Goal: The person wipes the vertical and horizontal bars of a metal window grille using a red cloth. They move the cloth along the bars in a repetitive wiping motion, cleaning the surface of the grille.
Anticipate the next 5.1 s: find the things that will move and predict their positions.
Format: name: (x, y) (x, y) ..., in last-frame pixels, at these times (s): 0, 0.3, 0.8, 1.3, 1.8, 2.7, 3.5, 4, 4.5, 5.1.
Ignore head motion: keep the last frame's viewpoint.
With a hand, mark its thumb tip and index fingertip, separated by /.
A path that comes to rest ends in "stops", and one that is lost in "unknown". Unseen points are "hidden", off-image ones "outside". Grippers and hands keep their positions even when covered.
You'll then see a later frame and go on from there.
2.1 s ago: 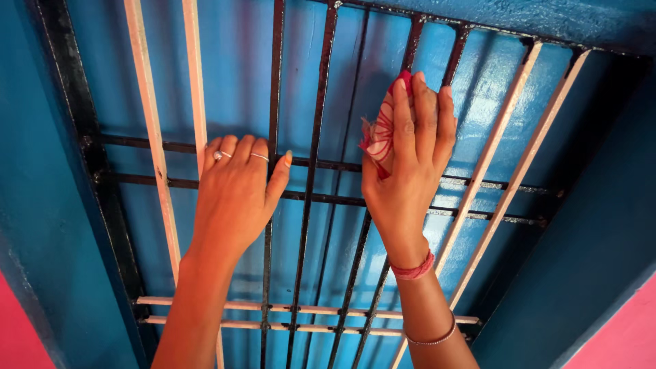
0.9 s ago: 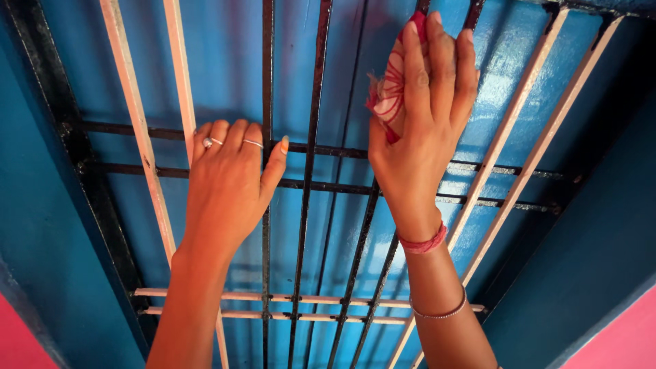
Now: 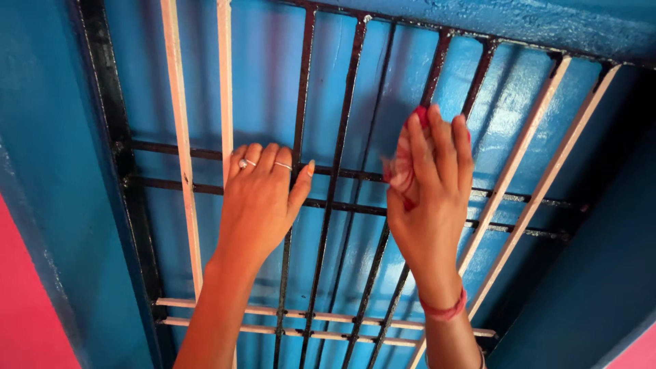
red patterned cloth: (408, 159) (397, 188) (437, 68) (416, 138) (430, 158) (407, 205) (405, 209) (403, 220) (448, 143) (421, 114)
right hand: (396, 172)/(411, 121) (386, 190)/(402, 149) (428, 78)/(443, 16) (401, 145)/(413, 95) (413, 168)/(434, 134) (388, 208)/(399, 181) (393, 214)/(401, 185) (388, 221)/(396, 196) (432, 141)/(455, 120) (417, 115)/(431, 79)

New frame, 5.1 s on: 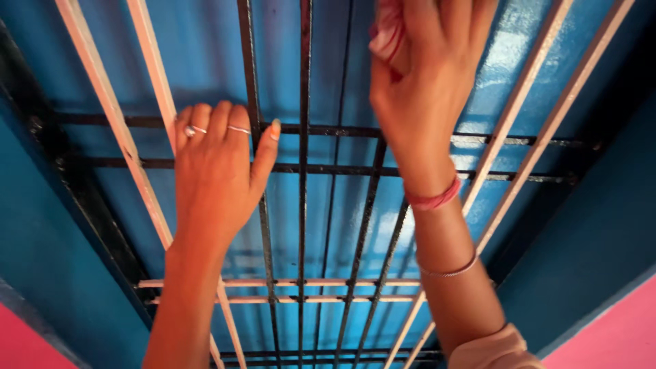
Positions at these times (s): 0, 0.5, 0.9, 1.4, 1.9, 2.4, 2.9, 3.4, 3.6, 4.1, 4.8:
red patterned cloth: (390, 33) (383, 81) (365, 58) outside outside outside (315, 30) outside outside outside outside
left hand: (275, 124)/(246, 123) (269, 124)/(241, 120) (267, 107)/(238, 104) (270, 104)/(241, 106) (269, 106)/(240, 107) (275, 109)/(246, 109) (283, 110)/(252, 107) (265, 96)/(232, 48) (249, 48)/outside (264, 12)/outside (267, 62)/outside
right hand: (386, 36)/outside (369, 111)/(349, 61) (371, 107)/(347, 37) (313, 0)/outside (294, 54)/outside (289, 30)/outside (318, 70)/(296, 37) (320, 11)/outside (312, 25)/outside outside (311, 23)/outside

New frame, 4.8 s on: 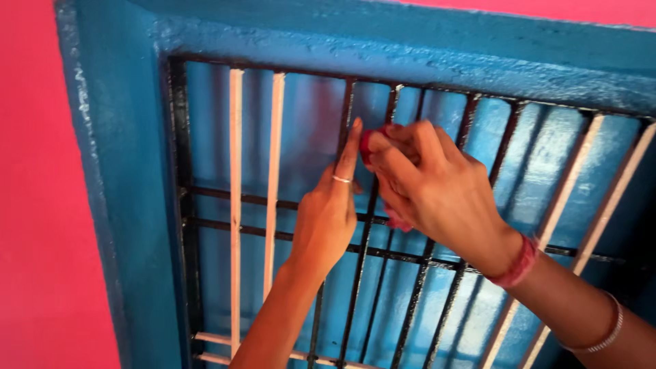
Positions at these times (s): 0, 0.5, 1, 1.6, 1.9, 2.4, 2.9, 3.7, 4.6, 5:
red patterned cloth: (381, 162) (379, 151) (386, 170) (392, 110) (381, 179) (385, 133) (389, 120) (389, 116) (388, 149) (390, 146)
left hand: (344, 189)/(351, 125) (341, 198)/(354, 137) (343, 196)/(360, 147) (345, 199)/(344, 130) (353, 199)/(327, 137) (354, 195)/(332, 138) (352, 195)/(331, 141) (364, 179)/(332, 136) (382, 192)/(339, 137) (380, 188)/(340, 139)
right hand: (382, 174)/(377, 143) (380, 173)/(375, 151) (374, 246)/(367, 172) (390, 153)/(375, 119) (387, 220)/(370, 187) (386, 173)/(372, 141) (387, 160)/(375, 132) (386, 154)/(374, 121) (390, 177)/(370, 153) (388, 171)/(374, 150)

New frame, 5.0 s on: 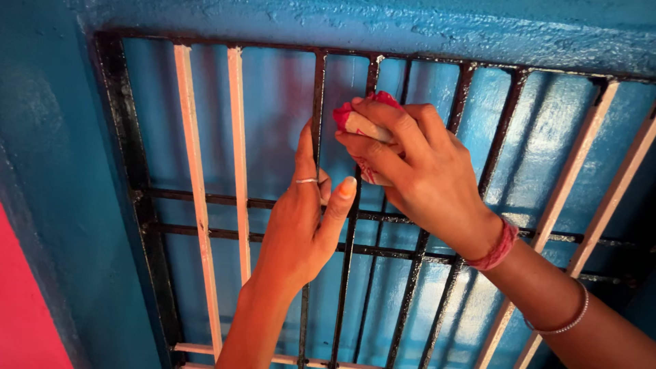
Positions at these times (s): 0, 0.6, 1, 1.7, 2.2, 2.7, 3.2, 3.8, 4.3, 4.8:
red patterned cloth: (363, 127) (356, 162) (359, 135) (353, 170) (334, 261) (249, 47) (288, 52) (296, 150) (295, 112) (301, 82)
left hand: (351, 178)/(306, 119) (348, 185)/(300, 129) (354, 188)/(302, 131) (357, 182)/(305, 123) (343, 258)/(315, 202) (278, 79)/(265, 22) (323, 78)/(318, 39) (324, 166)/(316, 146) (323, 129)/(316, 111) (331, 105)/(322, 84)
right hand: (362, 155)/(343, 132) (365, 196)/(350, 176) (365, 171)/(347, 146) (363, 206)/(348, 185) (315, 280)/(330, 242) (446, 132)/(465, 113) (402, 138)/(457, 91) (393, 145)/(410, 138) (394, 152)/(411, 148) (400, 154)/(416, 150)

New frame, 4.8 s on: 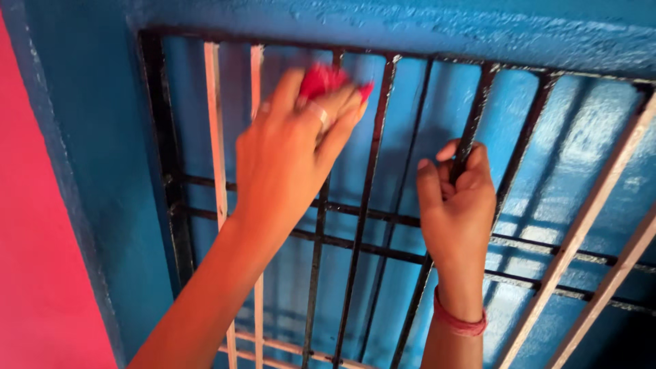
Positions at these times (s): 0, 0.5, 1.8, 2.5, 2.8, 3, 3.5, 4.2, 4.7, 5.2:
red patterned cloth: (330, 88) (329, 94) (322, 134) (322, 123) (320, 154) (331, 57) (326, 136) (287, 241) (293, 237) (293, 252)
left hand: (357, 112)/(350, 91) (355, 121)/(347, 107) (346, 158)/(341, 144) (347, 145)/(337, 131) (346, 175)/(339, 158) (346, 82)/(326, 86) (349, 156)/(340, 144) (312, 255)/(305, 223) (320, 244)/(313, 213) (316, 261)/(315, 231)

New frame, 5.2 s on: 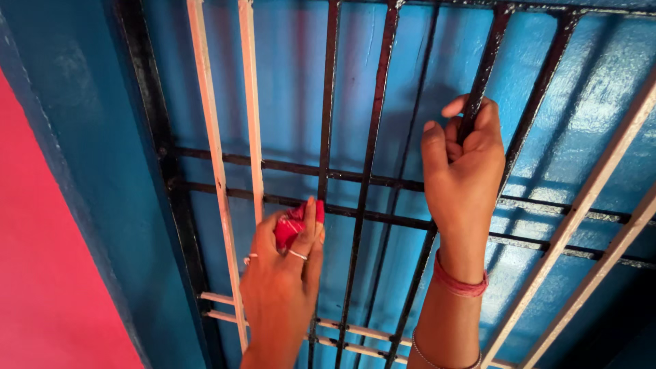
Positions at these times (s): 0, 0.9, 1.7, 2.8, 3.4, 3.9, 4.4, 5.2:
red patterned cloth: (296, 225) (297, 197) (310, 174) (316, 173) (316, 188) (342, 255) (335, 241) (373, 38)
left hand: (321, 234)/(318, 203) (324, 211)/(321, 182) (333, 191)/(332, 149) (338, 193)/(331, 168) (337, 201)/(333, 173) (289, 218)/(327, 186) (307, 238)/(312, 182) (261, 119)/(260, 124)
right hand: (431, 126)/(447, 116) (423, 125)/(439, 114) (426, 126)/(438, 115) (435, 122)/(446, 110) (440, 113)/(459, 84) (326, 287)/(342, 224) (326, 273)/(323, 230) (363, 76)/(358, 8)

